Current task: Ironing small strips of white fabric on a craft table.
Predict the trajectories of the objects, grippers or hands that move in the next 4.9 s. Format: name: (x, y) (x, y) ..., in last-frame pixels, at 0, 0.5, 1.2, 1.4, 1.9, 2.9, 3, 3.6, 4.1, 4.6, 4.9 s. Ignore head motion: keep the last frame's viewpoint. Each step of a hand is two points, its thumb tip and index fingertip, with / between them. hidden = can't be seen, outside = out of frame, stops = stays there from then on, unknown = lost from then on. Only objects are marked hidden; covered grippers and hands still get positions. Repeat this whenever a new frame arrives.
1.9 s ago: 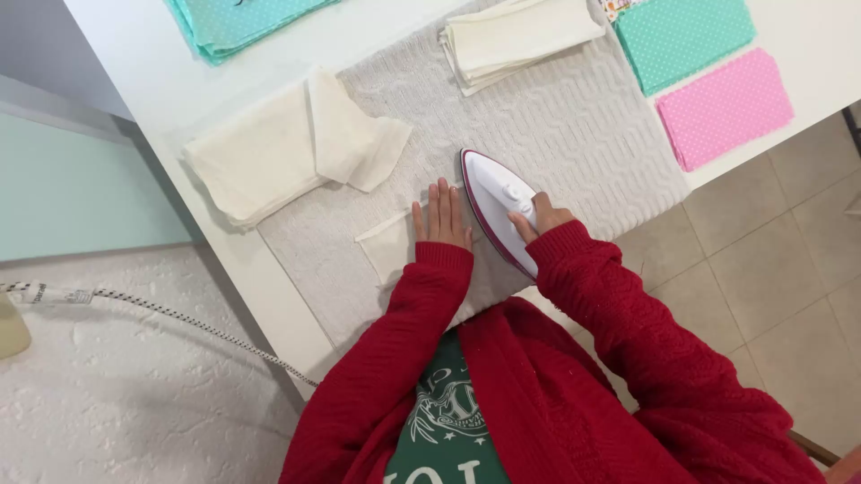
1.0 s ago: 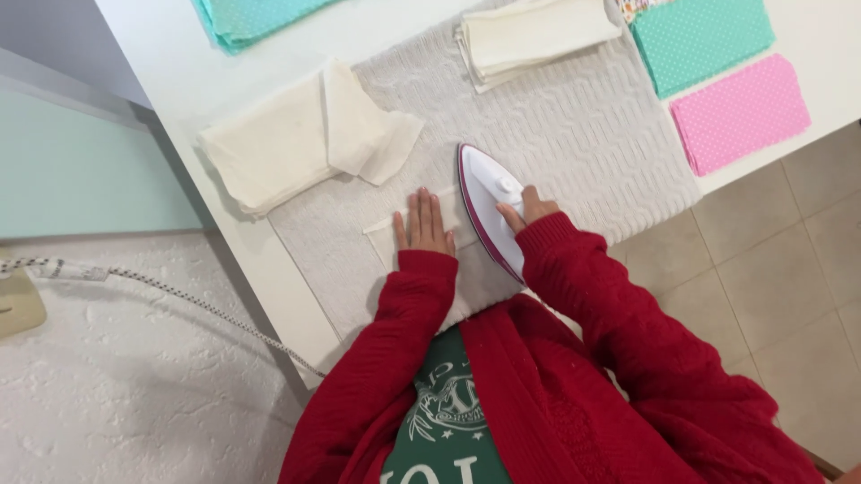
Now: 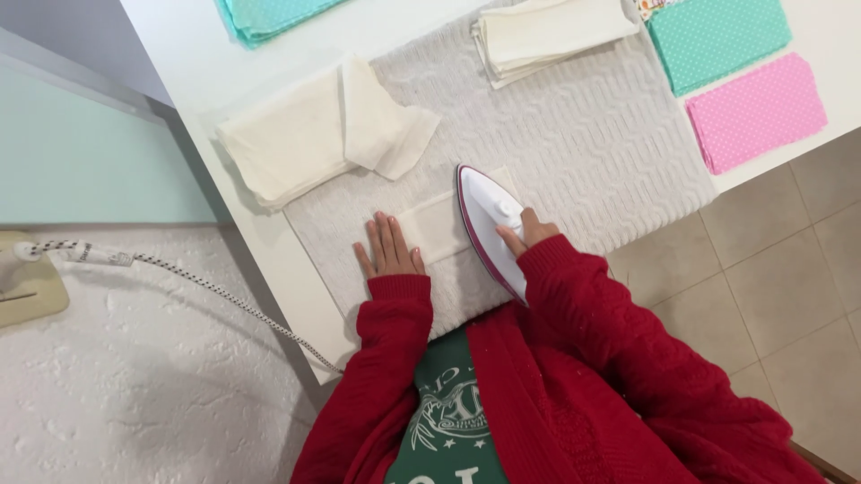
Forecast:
white and magenta iron: (496, 229) (474, 237) (435, 241) (429, 247) (420, 251) (423, 249) (422, 252) (420, 252) (421, 249) (457, 234) (491, 218)
left hand: (415, 248)/(393, 219) (411, 251)/(390, 221) (383, 271)/(368, 241) (380, 274)/(365, 243) (376, 273)/(365, 245) (375, 274)/(363, 247) (374, 276)/(362, 248) (374, 276)/(362, 248) (376, 275)/(363, 247) (418, 246)/(407, 213) (427, 243)/(410, 212)
right hand: (490, 226)/(518, 225) (467, 237)/(494, 237) (422, 245)/(449, 242) (417, 251)/(445, 245) (412, 250)/(439, 248) (415, 249)/(441, 243) (415, 251)/(441, 247) (411, 248)/(440, 246) (412, 246)/(440, 243) (453, 230)/(480, 229) (486, 210)/(510, 214)

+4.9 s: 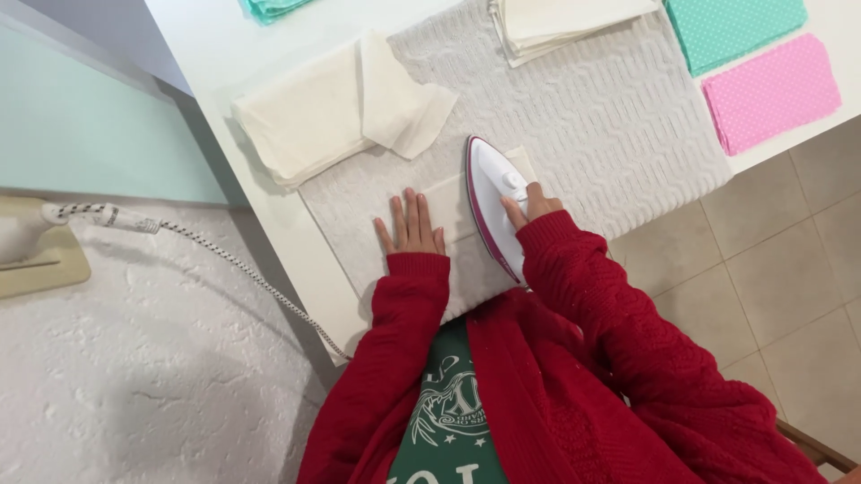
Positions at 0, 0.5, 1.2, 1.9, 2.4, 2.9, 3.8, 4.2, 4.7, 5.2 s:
white and magenta iron: (503, 204) (560, 180) (614, 147) (633, 146) stops
white fabric strip: (467, 202) (467, 202) (456, 202) (496, 163) (570, 16) (581, 6) stops
white fabric strip: (401, 102) (401, 102) (401, 102) (401, 102) (401, 102) (415, 83) (492, 197) (475, 176) (467, 193) (464, 200)
left hand: (440, 228)/(423, 198) (440, 228)/(424, 196) (409, 205)/(389, 182) (451, 161)/(444, 155) outside (419, 50)/(409, 34) (479, 182)/(458, 172) (431, 204)/(418, 184) (414, 231)/(414, 244) (407, 201)/(392, 199)
right hand: (499, 196)/(522, 200) (559, 165)/(581, 174) (624, 120)/(658, 112) (545, 139)/(537, 127) outside outside (523, 180)/(524, 174) (520, 132)/(514, 130) (549, 185)/(532, 194) (512, 145)/(514, 137)

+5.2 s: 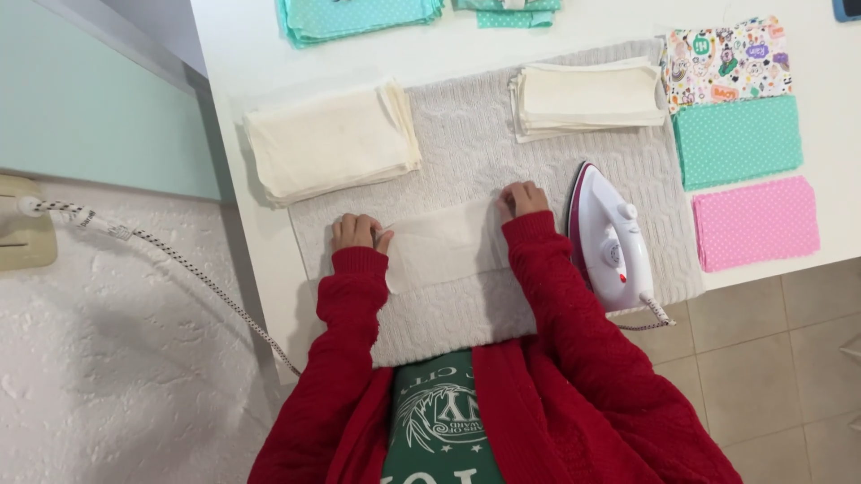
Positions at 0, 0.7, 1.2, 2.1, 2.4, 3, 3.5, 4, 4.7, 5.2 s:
white and magenta iron: (611, 238) (611, 238) (602, 231) (454, 246) (510, 233) (508, 223) (487, 244) (448, 244) (415, 235) (409, 241)
white fabric strip: (444, 245) (443, 227) stops
left hand: (391, 233)/(377, 229) (385, 223)/(375, 214) (395, 236)/(383, 217) (387, 237)/(390, 210) (386, 238)/(389, 212) (385, 239)/(387, 211) (385, 242)/(383, 210) (380, 240)/(379, 208) (355, 259)/(341, 232) (331, 261)/(328, 238)
right hand: (501, 201)/(504, 194) (455, 240)/(478, 198) (598, 227)/(625, 191) (440, 251)/(471, 251) (506, 228)/(530, 236) (506, 214)/(531, 222) (475, 235)/(503, 234) (434, 243)/(461, 241) (402, 241)/(428, 237) (398, 247)/(424, 240)

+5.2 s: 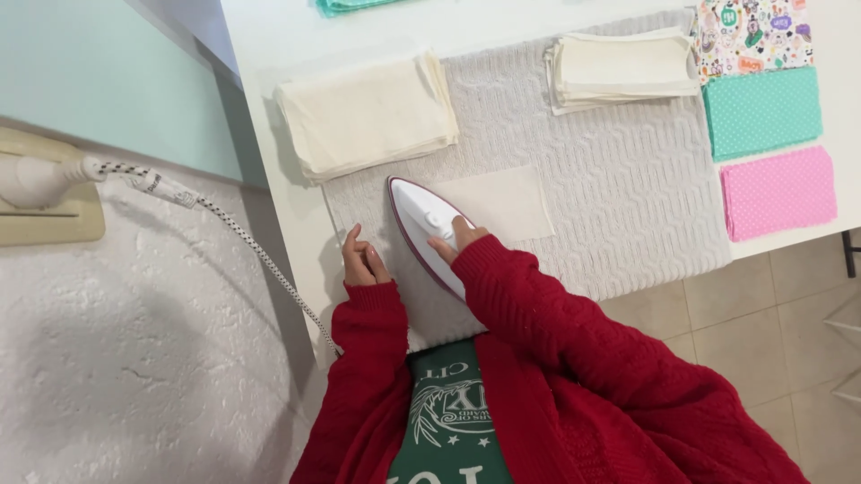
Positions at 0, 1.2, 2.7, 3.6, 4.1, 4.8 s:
white and magenta iron: (433, 233) (535, 222) (448, 226) (472, 229) (574, 211) (647, 193)
left hand: (364, 250)/(359, 228) (452, 228)/(436, 193) (368, 256)/(352, 222) (422, 238)/(399, 201) (449, 220)/(427, 185) (412, 211)/(408, 204)
right hand: (425, 238)/(448, 232) (529, 209)/(551, 216) (437, 229)/(461, 225) (463, 227)/(490, 227) (573, 200)/(594, 205) (457, 195)/(448, 169)

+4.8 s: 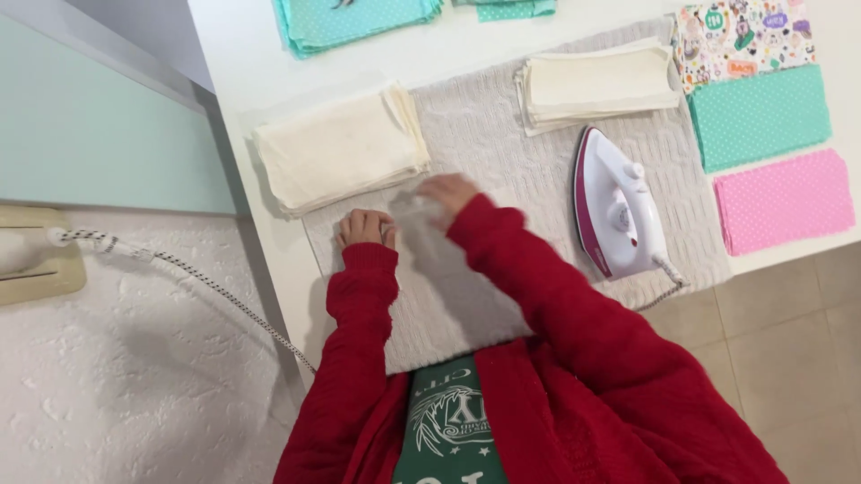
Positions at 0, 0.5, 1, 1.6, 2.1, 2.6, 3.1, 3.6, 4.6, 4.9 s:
white and magenta iron: (619, 204) (619, 204) (619, 204) (619, 204) (619, 204) (619, 204) (604, 196) (572, 217) (542, 204) (532, 202)
white fabric strip: (433, 231) (447, 235) (456, 259) (452, 255) stops
left hand: (393, 228)/(387, 222) (391, 236)/(384, 220) (384, 249)/(382, 237) (377, 241)/(379, 238) (498, 247)/(496, 211) (493, 246)/(494, 211) (493, 244)/(494, 210) (492, 242)/(495, 210) (456, 213)/(455, 220) (450, 215)/(448, 223)
right hand: (429, 213)/(418, 189) (492, 202)/(495, 189) (509, 216)/(510, 208) (507, 206)/(507, 204) (508, 206)/(502, 208) (514, 205)/(513, 212) (603, 175)/(625, 171) (569, 226)/(589, 207) (542, 218)/(556, 195) (531, 217)/(546, 194)

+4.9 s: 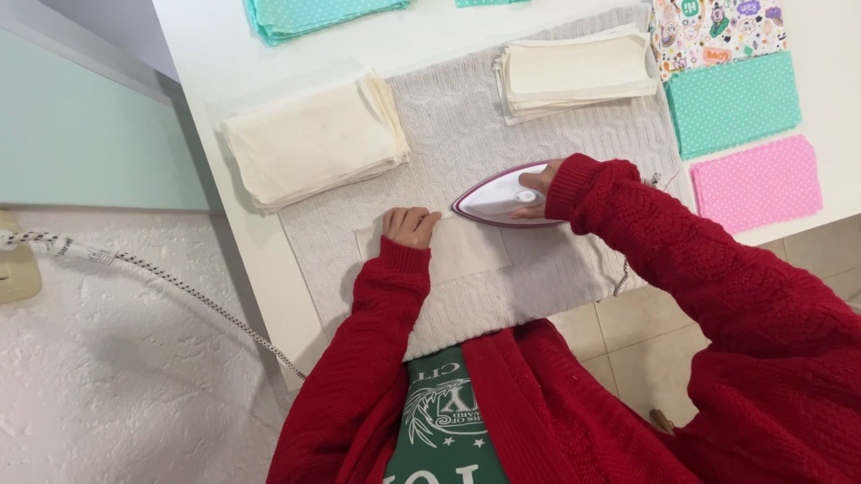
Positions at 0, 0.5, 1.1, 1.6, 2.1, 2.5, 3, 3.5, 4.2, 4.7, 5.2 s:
white and magenta iron: (518, 196) (501, 199) (472, 203) (457, 200) (434, 208) (422, 211) (414, 212) (411, 212) (419, 212) (453, 207) (509, 198)
left hand: (437, 211)/(435, 219) (413, 217)/(410, 224) (377, 226)/(377, 228) (363, 230)/(369, 232) (357, 230)/(365, 229) (348, 238)/(351, 229) (332, 247)/(339, 234) (332, 249)/(344, 237) (341, 244)/(352, 227) (352, 241)/(356, 233) (350, 242)/(359, 232)
right hand: (518, 212)/(531, 189) (500, 216)/(515, 191) (472, 218)/(486, 194) (457, 218)/(473, 193) (432, 224)/(448, 197) (420, 227)/(436, 200) (411, 229)/(428, 202) (409, 226)/(425, 201) (414, 228)/(434, 205) (447, 217)/(467, 195) (500, 205)/(524, 185)

